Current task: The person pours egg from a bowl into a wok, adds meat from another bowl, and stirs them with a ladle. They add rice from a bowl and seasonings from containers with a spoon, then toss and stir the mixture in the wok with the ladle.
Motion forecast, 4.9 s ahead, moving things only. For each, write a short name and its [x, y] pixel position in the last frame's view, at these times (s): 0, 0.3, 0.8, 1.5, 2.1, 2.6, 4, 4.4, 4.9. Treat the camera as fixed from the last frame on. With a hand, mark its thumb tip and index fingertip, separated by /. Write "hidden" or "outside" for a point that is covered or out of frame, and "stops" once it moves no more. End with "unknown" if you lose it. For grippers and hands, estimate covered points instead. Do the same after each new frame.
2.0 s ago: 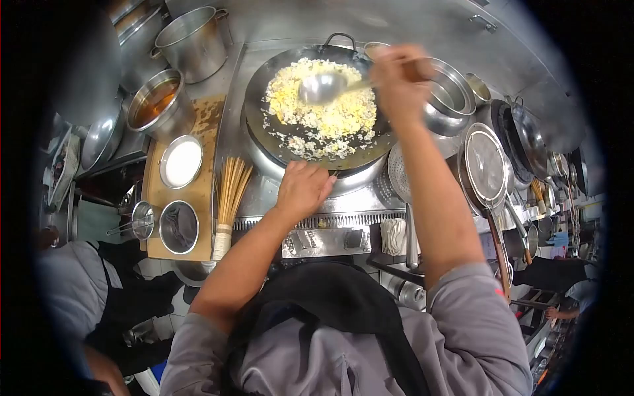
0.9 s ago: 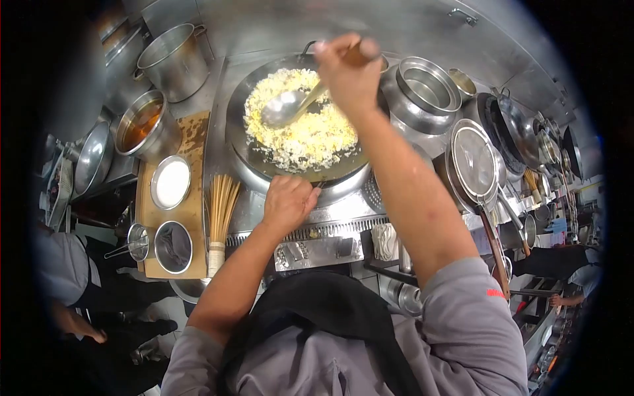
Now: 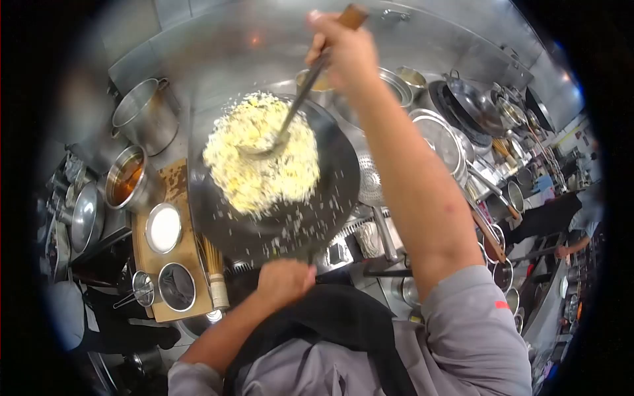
black wok: [274, 180] [263, 161] [269, 184] [262, 162] [268, 175] [263, 159] [266, 180] [264, 145] [263, 144]
metal ladle with wooden handle: [295, 105] [280, 126] [288, 96] [278, 125] [300, 96] [286, 129] [281, 102] [286, 117] [274, 104]
left hand: [313, 263]/[299, 268] [307, 234]/[294, 243] [312, 266]/[297, 269] [308, 234]/[294, 241] [306, 251]/[290, 256] [303, 221]/[288, 230] [302, 260]/[286, 263] [291, 207]/[282, 212] [290, 205]/[281, 212]
right hand: [316, 13]/[315, 24] [308, 23]/[288, 51] outside/[303, 1] [303, 23]/[286, 48] outside [298, 10]/[283, 39] outside/[313, 9] [290, 28]/[299, 44] [253, 63]/[267, 70]

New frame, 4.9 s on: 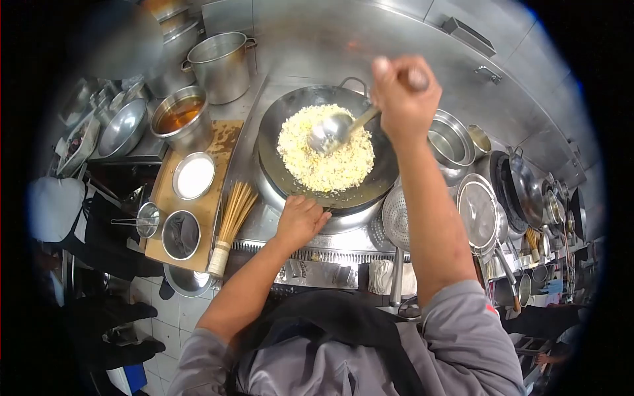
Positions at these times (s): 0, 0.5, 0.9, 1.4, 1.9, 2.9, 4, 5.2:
metal ladle with wooden handle: [364, 119] [400, 135] [380, 161] [353, 144] [339, 133] [354, 108] [396, 129] [403, 161]
right hand: [360, 70]/[370, 83] [434, 80]/[436, 92] [437, 117]/[441, 128] [377, 102]/[385, 112] [350, 91]/[363, 100] [365, 69]/[372, 81] [453, 83]/[455, 94] [441, 106]/[445, 118]

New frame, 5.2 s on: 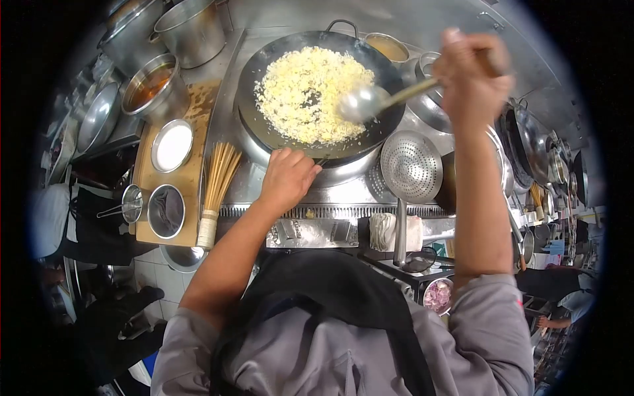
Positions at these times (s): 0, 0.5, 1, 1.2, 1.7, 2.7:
metal ladle with wooden handle: [406, 94] [350, 96] [338, 61] [336, 44] [386, 67] [368, 44]
right hand: [454, 25]/[459, 42] [389, 37]/[400, 46] outside/[389, 4] outside [437, 10]/[442, 24] outside/[439, 3]

